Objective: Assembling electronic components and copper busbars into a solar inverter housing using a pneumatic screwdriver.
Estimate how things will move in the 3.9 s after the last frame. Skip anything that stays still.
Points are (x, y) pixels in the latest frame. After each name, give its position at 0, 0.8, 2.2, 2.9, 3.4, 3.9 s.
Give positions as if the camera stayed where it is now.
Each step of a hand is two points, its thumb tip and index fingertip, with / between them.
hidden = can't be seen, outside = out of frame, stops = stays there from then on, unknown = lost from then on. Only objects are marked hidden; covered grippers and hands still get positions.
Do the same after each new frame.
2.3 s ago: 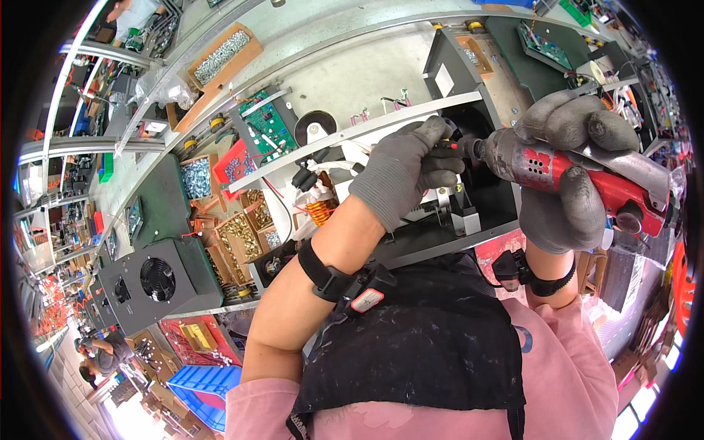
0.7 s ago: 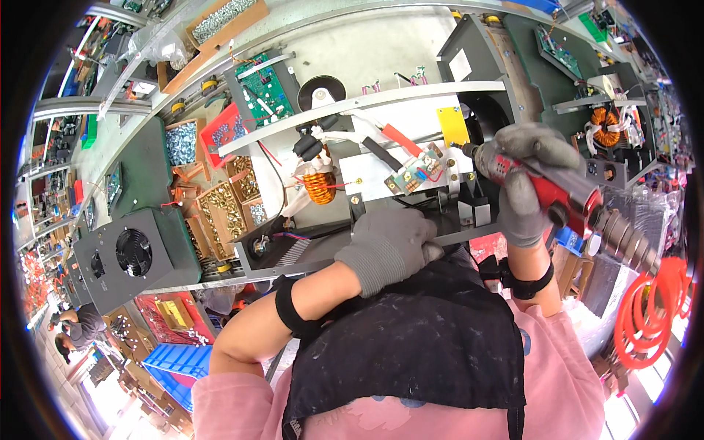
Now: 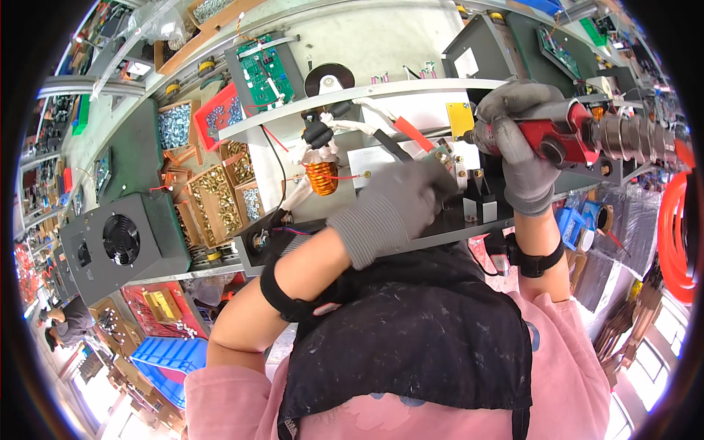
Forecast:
red pneumatic screwdriver: (539, 134) (598, 147) (566, 110) (570, 78) (552, 90) (545, 61)
left hand: (439, 199)/(442, 190) (453, 88)/(449, 112) (433, 81)/(457, 133) (439, 84)/(454, 130) (435, 81)/(452, 129) (471, 164)/(458, 179)
right hand: (488, 122)/(505, 101) (582, 133)/(584, 83) (528, 96)/(545, 80) (553, 68)/(559, 37) (513, 85)/(518, 67) (521, 43)/(531, 26)

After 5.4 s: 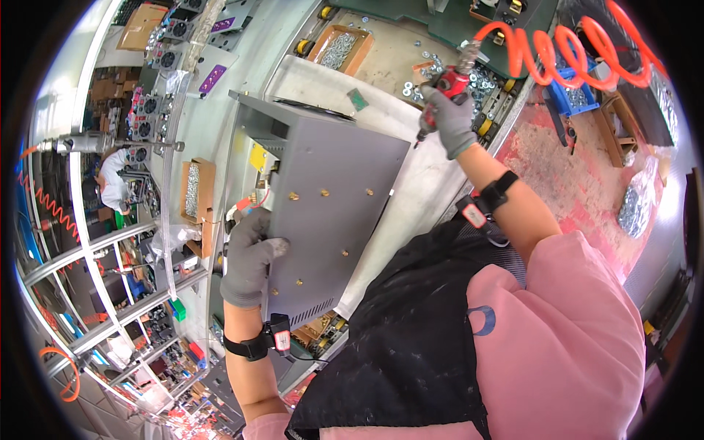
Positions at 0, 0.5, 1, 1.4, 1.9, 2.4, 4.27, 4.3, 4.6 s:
red pneumatic screwdriver: (443, 93) (544, 79) (414, 132) (379, 142) (336, 112) (300, 120) (324, 105) (322, 101) (302, 95)
inverter housing with copper coil: (324, 209) (336, 215) (319, 255) stops
left hand: (280, 243)/(279, 229) (337, 278)/(329, 261) (268, 313)/(263, 302) (233, 300)/(262, 305) (239, 275)/(273, 286) (248, 268)/(279, 279) stops
right hand: (425, 89)/(433, 83) (503, 113)/(490, 44) (197, 369)/(181, 339) (189, 352)/(171, 327) (185, 301)/(167, 281) (208, 256)/(194, 246) (216, 247)/(201, 242) (216, 247)/(201, 242) (210, 224)/(199, 212)

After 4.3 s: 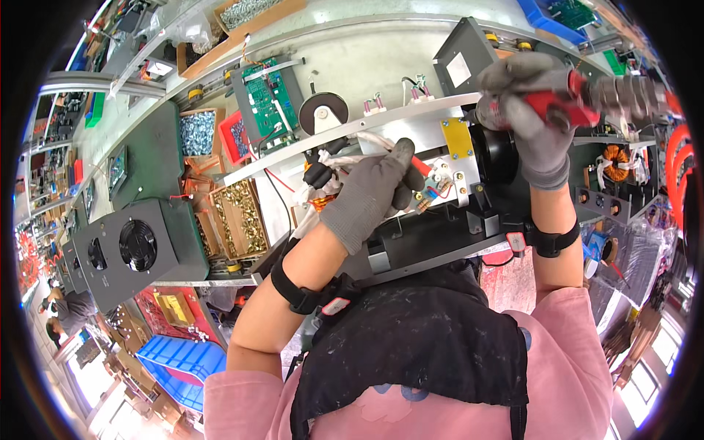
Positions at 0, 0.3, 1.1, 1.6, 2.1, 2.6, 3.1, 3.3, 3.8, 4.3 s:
red pneumatic screwdriver: (536, 106) (527, 80) (529, 263) (528, 269) (522, 276) stops
inverter housing with copper coil: (385, 187) (385, 187) (385, 187) (390, 192) (382, 202) (469, 186) (552, 153) (570, 146) (574, 140) (599, 141)
white work pallet: (363, 66) (363, 66) (363, 66) (363, 66) (363, 66) (363, 66) (363, 66) (466, 117) (490, 102) (540, 101)
left hand: (408, 140)/(410, 190) (408, 146)/(411, 192) (268, 249)/(274, 246) (295, 190)/(279, 140) (301, 159)/(303, 136) (376, 138)/(375, 109) (290, 204)/(289, 192) (293, 220)/(293, 208) (283, 216)/(281, 200) (207, 253)/(201, 240)
right hand: (498, 107)/(502, 77) (500, 72)/(511, 50) (524, 269)/(540, 265) (518, 291)/(536, 285) (252, 318)/(238, 303) (347, 282)/(342, 268) (482, 234)/(478, 224) (408, 229)/(403, 201) (414, 205)/(424, 178) (489, 188)/(503, 164)

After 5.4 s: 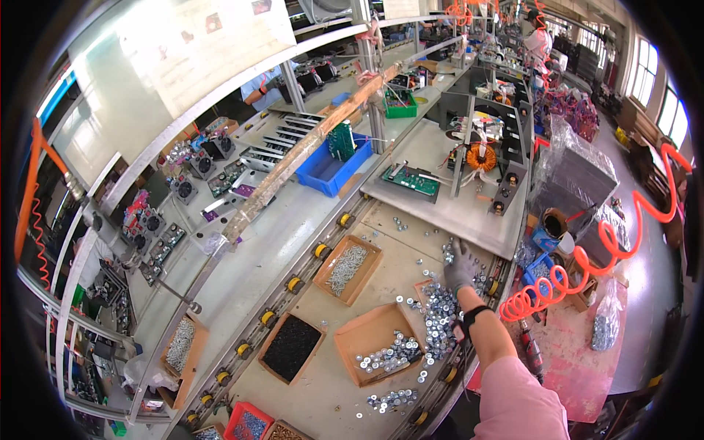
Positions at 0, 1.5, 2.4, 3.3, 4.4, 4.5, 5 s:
white work pallet: (445, 181) (472, 190) stops
dark green work pallet: hidden outside outside (321, 375) stops
red-handled brush: hidden hidden (625, 268) hidden hidden hidden outside
right hand: (448, 264)/(455, 243) (532, 365)/(536, 352) (616, 267)/(626, 252) unknown

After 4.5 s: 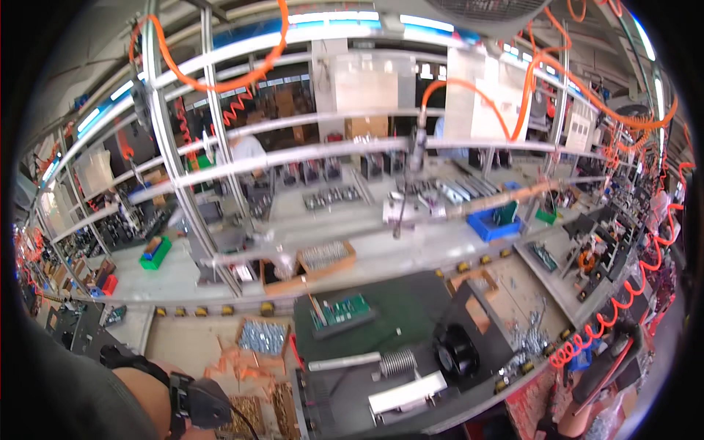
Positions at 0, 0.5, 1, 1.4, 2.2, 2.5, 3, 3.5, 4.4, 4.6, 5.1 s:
red-handled brush: (605, 370) (375, 366) (344, 365) (402, 375) (644, 332) (638, 316) (622, 322) (622, 322) hidden hidden hidden
bent copper busbar: hidden (254, 348) hidden hidden hidden hidden hidden hidden (524, 374) (482, 410) (380, 435)
right hand: (625, 334)/(623, 327) (359, 357)/(354, 357) (317, 359)/(318, 359) (381, 370)/(378, 364) (639, 336)/(642, 327) (634, 316)/(636, 311) (623, 351)/(621, 349) (608, 371)/(607, 372) (546, 366)/(541, 362) (523, 334)/(521, 331) (512, 344)/(509, 337)

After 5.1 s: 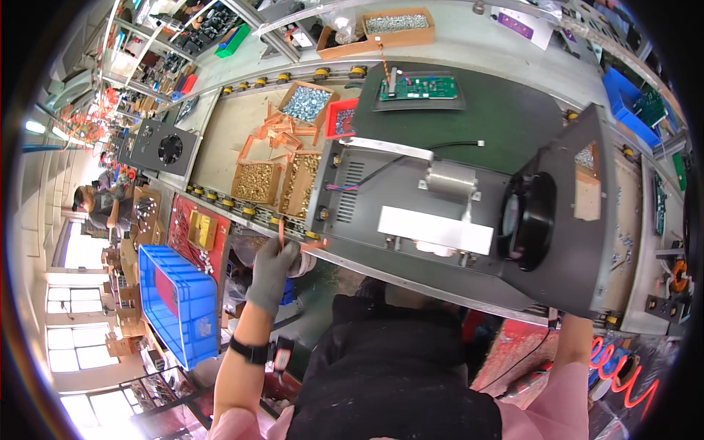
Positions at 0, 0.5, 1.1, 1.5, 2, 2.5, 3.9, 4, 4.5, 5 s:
bent copper busbar: (286, 236) (337, 111) (337, 118) (336, 118) (336, 121) (342, 121) (343, 121) (347, 122) (364, 123) (373, 120)
left hand: (296, 241)/(298, 246) (329, 123)/(334, 122) (326, 121)/(332, 120) (324, 121)/(331, 122) (324, 126)/(332, 124) (330, 126)/(338, 123) (333, 128)/(340, 125) (335, 129)/(343, 127) (352, 130)/(358, 128) (361, 127)/(368, 124)
right hand: (559, 253)/(563, 240) (398, 266)/(411, 262) (342, 137)/(347, 133) (339, 136)/(340, 136) (340, 133)/(346, 145) (344, 139)/(349, 142) (347, 132)/(355, 138) (350, 132)/(357, 140) (371, 141)/(377, 141) (373, 137)/(374, 143)

